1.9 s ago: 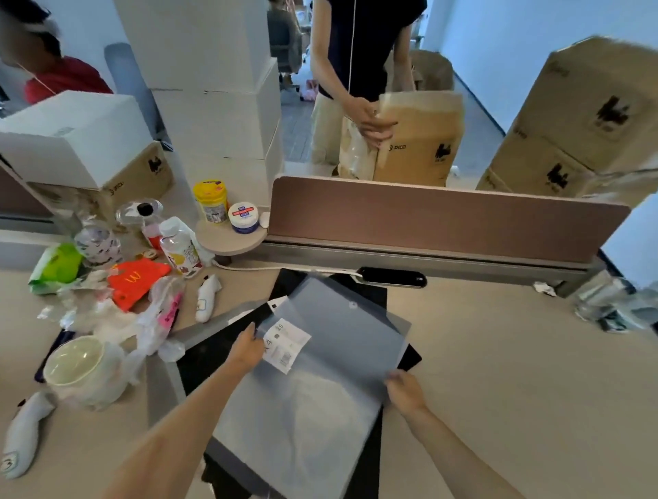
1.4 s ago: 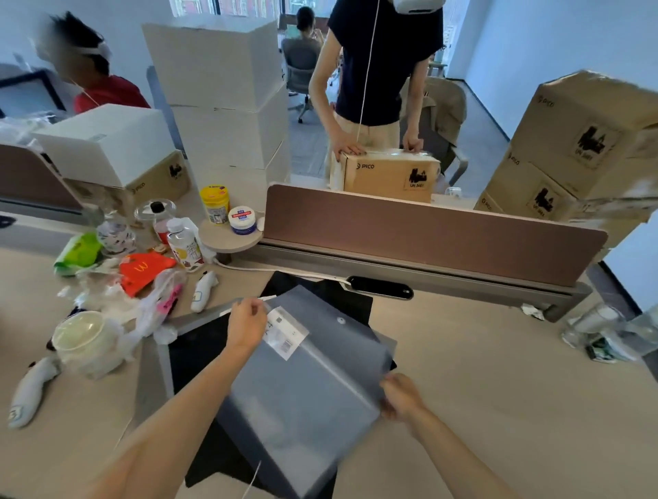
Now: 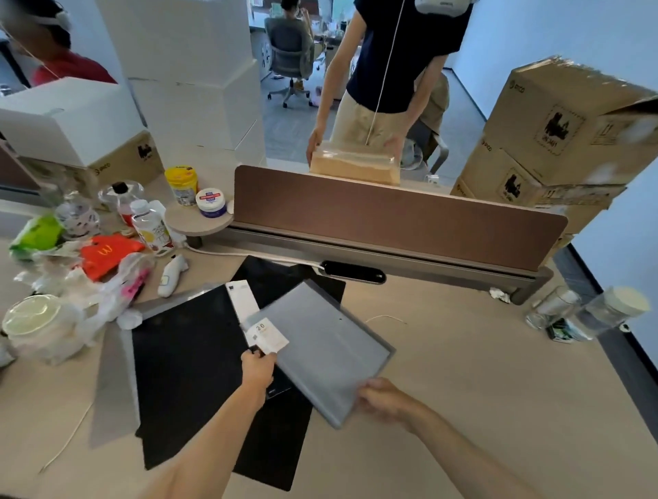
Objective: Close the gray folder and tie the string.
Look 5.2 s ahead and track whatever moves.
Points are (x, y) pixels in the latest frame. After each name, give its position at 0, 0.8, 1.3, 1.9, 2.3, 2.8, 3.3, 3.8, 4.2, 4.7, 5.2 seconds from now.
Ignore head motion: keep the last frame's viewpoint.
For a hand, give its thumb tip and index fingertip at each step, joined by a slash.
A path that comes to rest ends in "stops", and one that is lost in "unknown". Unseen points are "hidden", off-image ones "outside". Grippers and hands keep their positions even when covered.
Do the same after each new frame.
translucent gray string-tie folder: (319, 350) (344, 340) (363, 371) (341, 373) (346, 375) (350, 385) (360, 401) (352, 398) (352, 399) (354, 397) (359, 394)
left hand: (276, 355)/(267, 352) (328, 353)/(310, 339) (336, 370)/(328, 350) (326, 364)/(331, 341) (369, 411)/(381, 373) (359, 452)/(366, 397) (360, 461)/(380, 422) (372, 436)/(386, 409) (369, 436)/(380, 413) (364, 445)/(373, 422) (365, 441)/(381, 400)
right hand: (360, 396)/(358, 398) (400, 346)/(400, 352) (423, 365)/(423, 366) (428, 396)/(424, 395) (431, 397)/(429, 402) (461, 396)/(464, 406) (398, 386)/(401, 394) (370, 380)/(378, 382) (374, 387)/(380, 388) (403, 384)/(407, 383) (413, 419)/(413, 420)

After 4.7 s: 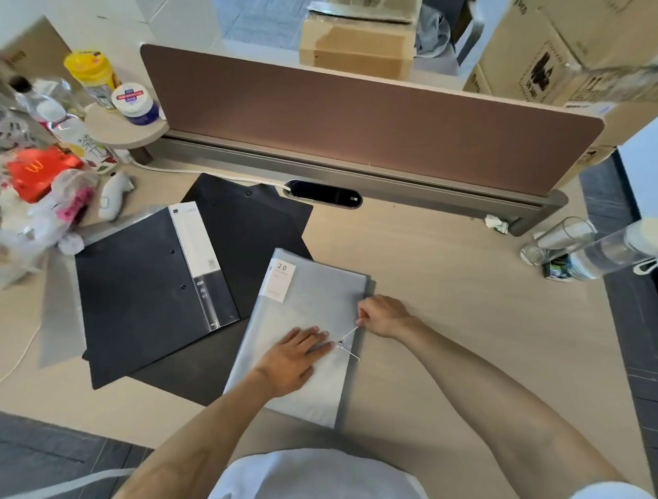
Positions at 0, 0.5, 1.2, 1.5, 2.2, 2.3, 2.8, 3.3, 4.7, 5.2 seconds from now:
translucent gray string-tie folder: (302, 331) (305, 329) (306, 331) (307, 331) (305, 331) (306, 332) (307, 334) (311, 334) (409, 339) (475, 355)
left hand: (306, 377)/(322, 355) (308, 373)/(329, 336) (310, 363)/(313, 320) (309, 364)/(312, 321) (307, 374)/(309, 328) (309, 368)/(315, 325) (310, 364)/(316, 323) (311, 357)/(313, 318) (378, 307)/(382, 295) (434, 317)/(433, 326)
right hand: (357, 321)/(362, 319) (358, 358)/(359, 358) (327, 332)/(333, 333) (340, 322)/(344, 323) (358, 351)/(359, 351) (355, 353)/(358, 352) (357, 352)/(359, 350) (358, 354)/(364, 353) (478, 342)/(460, 336) (540, 355)/(533, 351)

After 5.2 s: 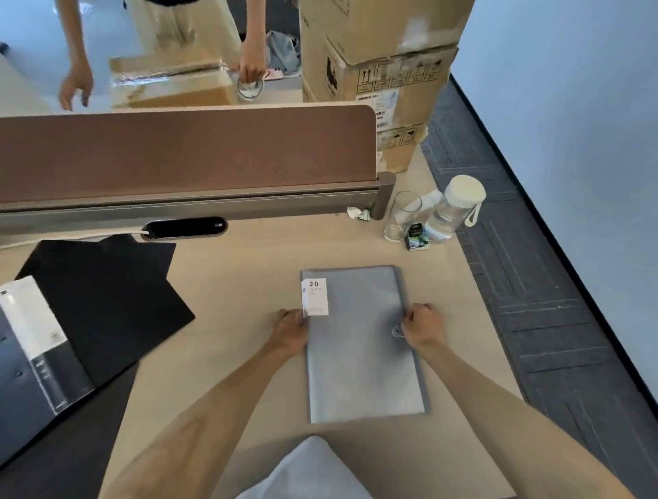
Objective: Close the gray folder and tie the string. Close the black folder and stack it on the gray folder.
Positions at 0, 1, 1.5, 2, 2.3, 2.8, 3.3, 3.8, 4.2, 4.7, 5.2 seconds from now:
translucent gray string-tie folder: (360, 342) (353, 326) (353, 326) (353, 326) (353, 326) (353, 326) (353, 326) (353, 326) (353, 326) (353, 326) (361, 337)
black folder with white spine label: (46, 345) (52, 345) (65, 342) (71, 369) (52, 387) (6, 293) (48, 281) (177, 357) (203, 349) (241, 344) (252, 342)
left hand: (305, 319)/(309, 328) (52, 378)/(73, 362) (27, 388)/(30, 358) (31, 405)/(34, 386) (33, 422)/(24, 399) outside outside (85, 394)/(90, 365) (130, 369)/(115, 340) (185, 345)/(175, 314) (197, 348)/(192, 317)
right hand: (409, 323)/(405, 320) (154, 344)/(150, 344) (129, 316)/(163, 288) (147, 333)/(177, 335) (109, 351)/(124, 332) (5, 302)/outside (36, 278)/(74, 253) (186, 336)/(207, 307) (213, 355)/(236, 332) (247, 342)/(259, 328) (300, 334)/(324, 306)

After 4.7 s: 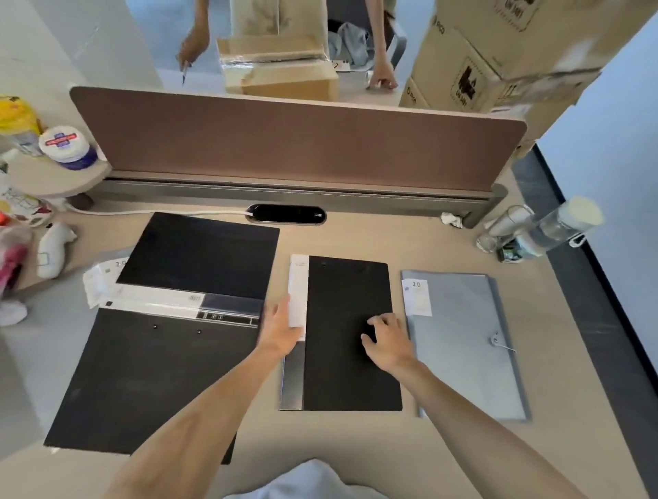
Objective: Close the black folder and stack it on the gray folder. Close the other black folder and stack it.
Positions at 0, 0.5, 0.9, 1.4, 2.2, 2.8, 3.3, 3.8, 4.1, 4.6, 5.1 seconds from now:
translucent gray string-tie folder: (463, 342) (466, 341) (459, 339) (449, 337) (398, 332) (418, 338) (419, 341) (406, 328) stops
black folder with white spine label: (341, 332) (356, 332) (382, 335) (444, 286) stops
black folder with white spine label: (180, 309) (180, 309) (180, 309) (180, 309) (180, 309) (180, 309) (180, 309) (180, 309) (185, 309) (167, 307) (149, 293)
left hand: (299, 327)/(288, 296) (313, 332)/(307, 301) (356, 329)/(345, 303) (432, 333)/(397, 304) (358, 329)/(357, 314) (375, 334)/(374, 313) (313, 342)/(313, 322) (198, 370)/(197, 348) (152, 367)/(156, 346) (111, 337)/(107, 326) (110, 315)/(68, 322)
right hand: (363, 332)/(369, 320) (407, 331)/(428, 307) (405, 328)/(418, 307) (463, 331)/(477, 328) (433, 318)/(439, 319) (451, 333)/(459, 331) (384, 314)/(380, 299) (262, 326)/(266, 321) (238, 288)/(250, 296) (229, 297)/(233, 300) (243, 299)/(238, 295)

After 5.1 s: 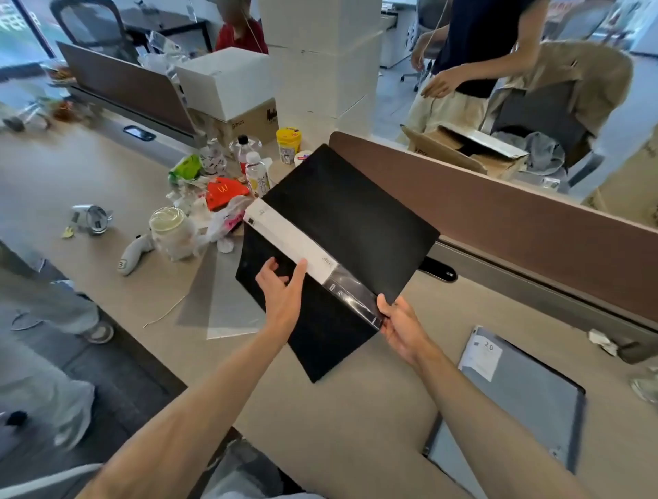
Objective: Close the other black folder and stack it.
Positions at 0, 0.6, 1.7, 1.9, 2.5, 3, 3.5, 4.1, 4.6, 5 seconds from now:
translucent gray string-tie folder: (514, 414) (514, 414) (514, 414) (514, 414) (525, 432) (482, 408) (399, 370) (405, 371) (478, 390) (500, 397)
black folder with white spine label: (563, 378) (563, 378) (563, 378) (563, 378) (590, 433) (552, 414) (465, 363) (471, 363) (540, 377) (564, 385)
black folder with white spine label: (319, 262) (330, 242) (389, 364) (404, 372) (406, 360) (406, 360) (406, 360) (337, 385) (532, 477) (561, 492)
left hand: (304, 259)/(276, 255) (313, 249)/(307, 242) (368, 327)/(367, 310) (399, 341)/(400, 325) (487, 400)/(461, 379) (460, 382)/(447, 374) (376, 349)/(365, 338) (368, 345)/(373, 341) (434, 369)/(433, 348) (461, 370)/(461, 352)
right hand: (376, 296)/(374, 291) (372, 293)/(370, 297) (447, 391)/(447, 388) (484, 405)/(483, 398) (572, 453)/(568, 469) (532, 439)/(525, 448) (448, 385)/(442, 390) (453, 389)/(456, 387) (531, 402)/(527, 405) (549, 406)/(544, 414)

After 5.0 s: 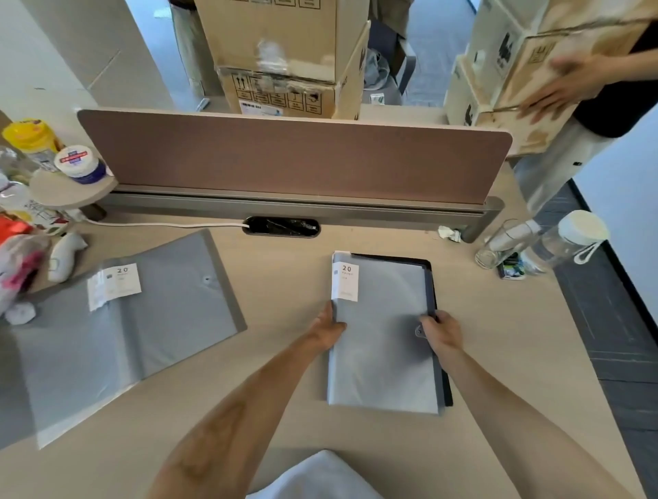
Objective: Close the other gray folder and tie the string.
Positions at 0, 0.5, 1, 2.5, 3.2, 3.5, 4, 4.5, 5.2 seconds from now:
translucent gray string-tie folder: (382, 331) (390, 331) (388, 311) stops
black folder with white spine label: (429, 290) (409, 268) stops
black folder with white spine label: (446, 386) (327, 303) stops
translucent gray string-tie folder: (121, 327) (121, 327) (126, 328) (145, 353) (147, 342) (140, 339) (145, 265) (150, 234) (152, 302)
left hand: (343, 325)/(340, 305) (264, 336)/(268, 320) (123, 355)/(137, 337) (119, 406)/(132, 371) (126, 452)/(138, 379) (87, 397)/(107, 353) (31, 369)/(26, 327) (20, 296)/(77, 289) (69, 357)/(88, 328)
right hand: (421, 317)/(421, 324) (347, 321)/(348, 302) (221, 320)/(235, 295) (233, 326)/(240, 333) (242, 330)/(249, 337) (219, 330)/(219, 338) (198, 275)/(193, 253) (202, 253)/(188, 235) (196, 308)/(208, 315)

